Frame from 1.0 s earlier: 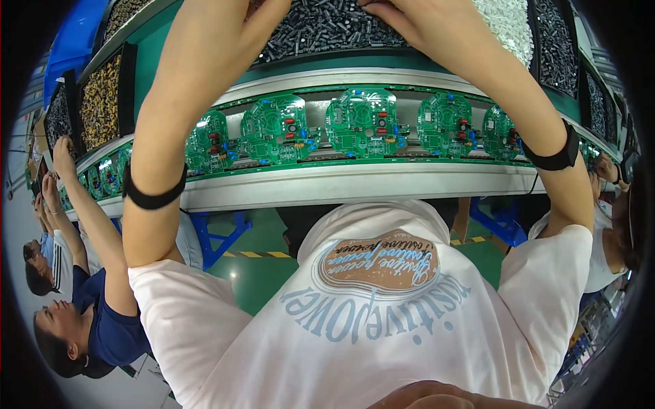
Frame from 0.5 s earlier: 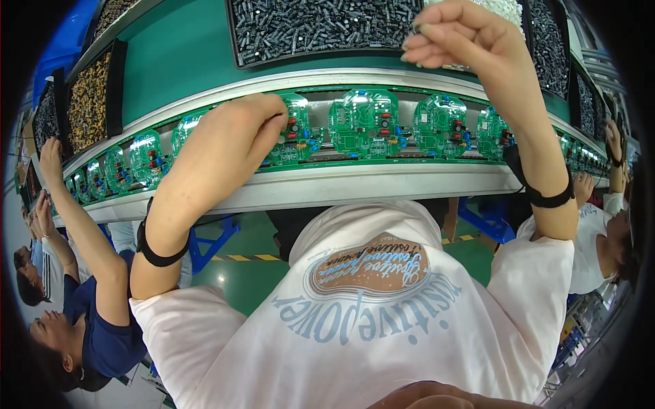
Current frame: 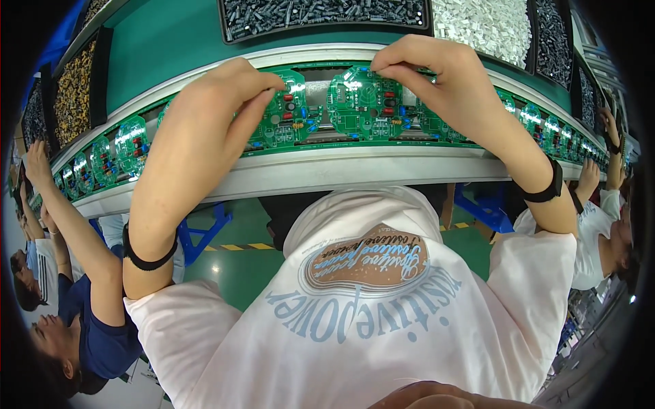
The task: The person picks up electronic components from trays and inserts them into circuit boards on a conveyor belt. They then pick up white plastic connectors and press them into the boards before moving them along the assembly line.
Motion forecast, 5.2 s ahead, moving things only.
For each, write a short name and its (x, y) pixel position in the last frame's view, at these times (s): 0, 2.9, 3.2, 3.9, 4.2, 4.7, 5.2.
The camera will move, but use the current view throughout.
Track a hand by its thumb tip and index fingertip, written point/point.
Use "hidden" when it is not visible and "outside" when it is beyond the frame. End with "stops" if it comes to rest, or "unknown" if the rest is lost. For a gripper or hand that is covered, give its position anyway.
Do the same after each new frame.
small black capacitor: (280, 89) (277, 78) (276, 81) (281, 75) hidden hidden hidden
small black capacitor: hidden hidden hidden (428, 76) (428, 107) (412, 111) (389, 126)
left hand: (263, 97)/(268, 86) (277, 77)/(276, 70) (285, 82)/(280, 76) (269, 75)/(276, 64) (298, 23)/(299, 12) outside (277, 30)/(278, 19)

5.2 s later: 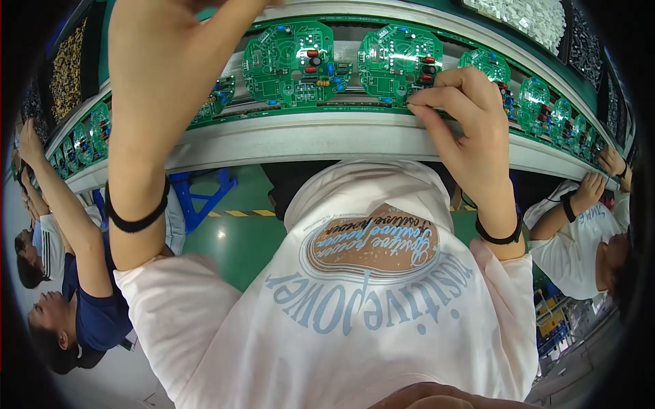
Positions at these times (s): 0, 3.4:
left hand: outside (297, 99)/(307, 78)
right hand: (422, 110)/(419, 99) (545, 25)/(535, 16)

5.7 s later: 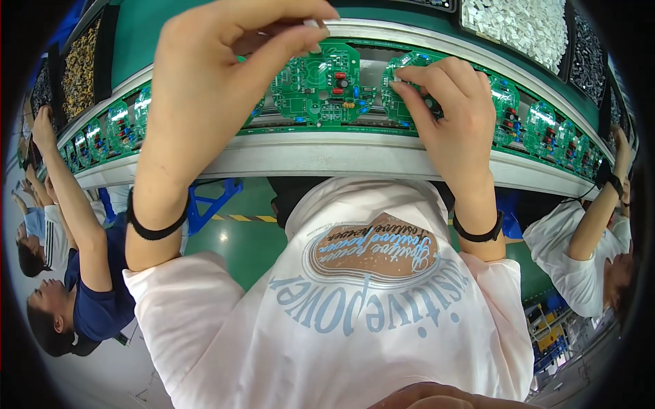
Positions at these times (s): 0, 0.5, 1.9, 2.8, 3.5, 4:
white plastic connector: (311, 25) (295, 63) (420, 78) stops
white plastic connector: (396, 79) (398, 72) (564, 126) stops
small black capacitor: hidden hidden hidden hidden (561, 120) (486, 112)
left hand: (311, 33)/(314, 22) (284, 70)/(297, 50) (266, 87)/(270, 75) (426, 24)/(451, 13) unknown
right hand: (399, 86)/(402, 76) (401, 80)/(400, 68) (532, 114)/(541, 104) (576, 51)/(579, 48) (560, 128)/(561, 109) (492, 118)/(489, 100)

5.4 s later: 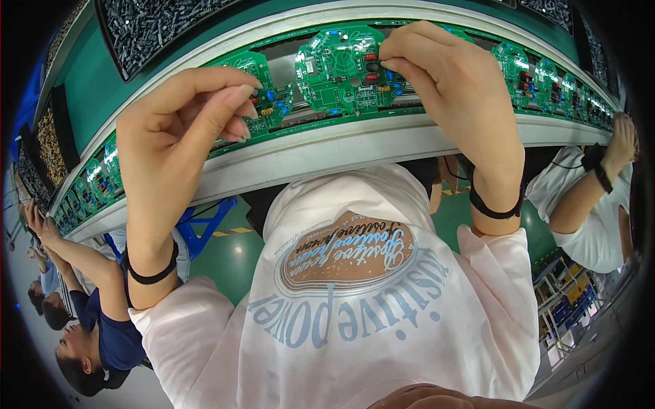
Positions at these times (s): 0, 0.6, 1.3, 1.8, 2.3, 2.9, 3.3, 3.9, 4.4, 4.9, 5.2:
small black capacitor: (254, 92) (257, 88) (239, 72) (265, 81) (267, 82) (262, 85) hidden hidden hidden hidden hidden
green circuit board: (340, 70) (340, 70) (340, 70) (341, 69) (345, 69) (348, 67) (350, 64) (325, 45) (309, 34) (307, 16) (297, 11)
left hand: (235, 94)/(246, 79) (240, 92)/(261, 76) (226, 81)/(234, 63) (247, 82)/(259, 66) (249, 89)/(253, 76) (274, 88)/(272, 80) (252, 96)/(256, 82) (214, 118)/(216, 103) (205, 110)/(194, 99) (189, 80)/(180, 72) (178, 71)/(171, 65)
right hand: (394, 63)/(388, 51) (400, 71)/(393, 59) (386, 117)/(379, 102) (355, 125)/(341, 107) (359, 121)/(343, 102) (359, 116)/(342, 99) (360, 110)/(345, 94) (345, 110)/(331, 92) (294, 74)/(300, 71) (271, 64)/(280, 52) (263, 63)/(274, 46)

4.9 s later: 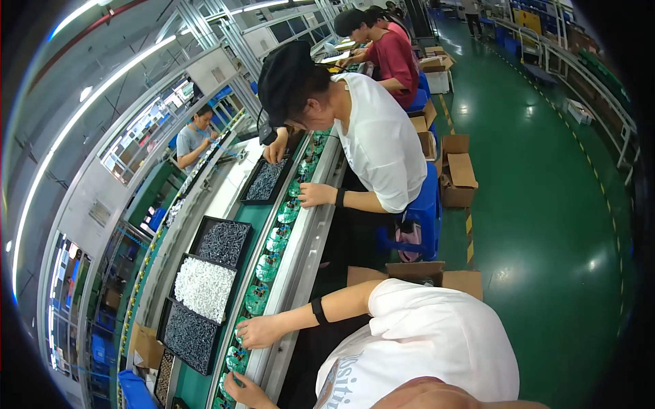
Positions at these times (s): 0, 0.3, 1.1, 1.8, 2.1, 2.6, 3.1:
green circuit board: (246, 329) (242, 331) (241, 331) (252, 329) (255, 330) (258, 317) (261, 308)
left hand: (233, 374)/(229, 373) (228, 374)/(226, 374) (228, 378)/(227, 378) (240, 384)/(240, 382) (244, 389)/(242, 386) (245, 387)/(244, 383) (250, 405)/(231, 405)
right hand: (250, 350)/(250, 345) (247, 352)/(247, 346) (247, 354)/(250, 346) (265, 358)/(255, 347) (271, 357)/(258, 346) (284, 340)/(264, 331) (286, 322)/(269, 318)

